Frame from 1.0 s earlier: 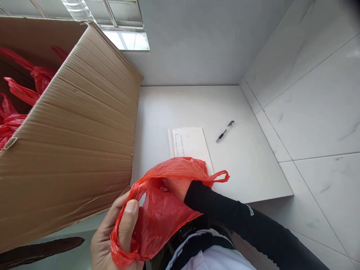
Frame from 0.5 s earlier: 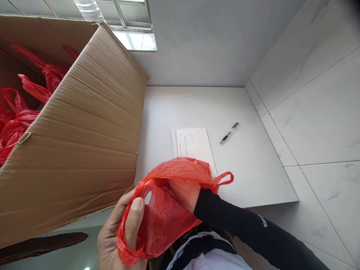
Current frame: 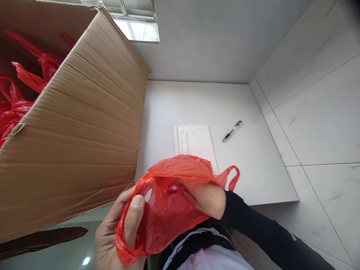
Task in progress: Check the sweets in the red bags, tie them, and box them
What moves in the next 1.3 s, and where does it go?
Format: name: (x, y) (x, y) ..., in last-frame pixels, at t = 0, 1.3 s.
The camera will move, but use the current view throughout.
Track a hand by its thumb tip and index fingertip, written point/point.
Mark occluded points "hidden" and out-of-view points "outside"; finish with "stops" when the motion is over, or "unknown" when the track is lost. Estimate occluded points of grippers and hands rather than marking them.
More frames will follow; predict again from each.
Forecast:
red wrapped sweets: (175, 189) (194, 187)
right hand: (183, 189)/(175, 184) (202, 183)/(210, 189)

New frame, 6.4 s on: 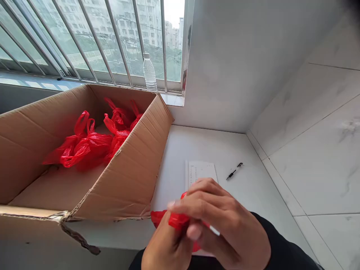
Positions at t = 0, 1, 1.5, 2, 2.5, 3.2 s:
red plastic bag of sweets: (181, 224) (182, 224) (179, 228) (183, 241) (182, 234) (189, 230)
left hand: (196, 221)/(198, 214) (182, 196)/(190, 203) (177, 216)/(181, 204) (175, 224)/(185, 213) (166, 247)/(171, 215) (176, 249)/(182, 224)
right hand: (188, 228)/(170, 212) (192, 224)/(201, 224) (187, 197)/(178, 199) (181, 213)/(178, 223) (198, 190)/(199, 198) (208, 186)/(203, 185)

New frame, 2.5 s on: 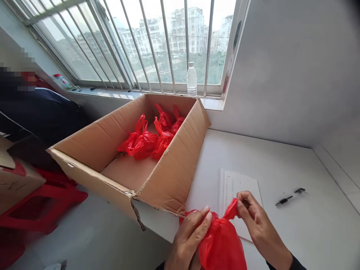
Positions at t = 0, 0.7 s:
red plastic bag of sweets: (219, 241) (227, 241)
left hand: (202, 247)/(208, 218) (212, 253)/(220, 231)
right hand: (241, 202)/(240, 211) (252, 201)/(244, 197)

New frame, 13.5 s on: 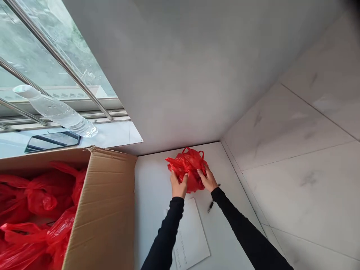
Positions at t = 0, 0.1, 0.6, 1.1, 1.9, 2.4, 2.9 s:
bunch of red plastic bags: (188, 167) (188, 166) (188, 177) stops
red plastic bag of sweets: hidden hidden (209, 167) (238, 229) outside outside outside
right hand: (198, 170)/(198, 165) (198, 168)/(198, 163) (216, 170)/(215, 167) (250, 226)/(245, 217) outside/(228, 258) outside outside

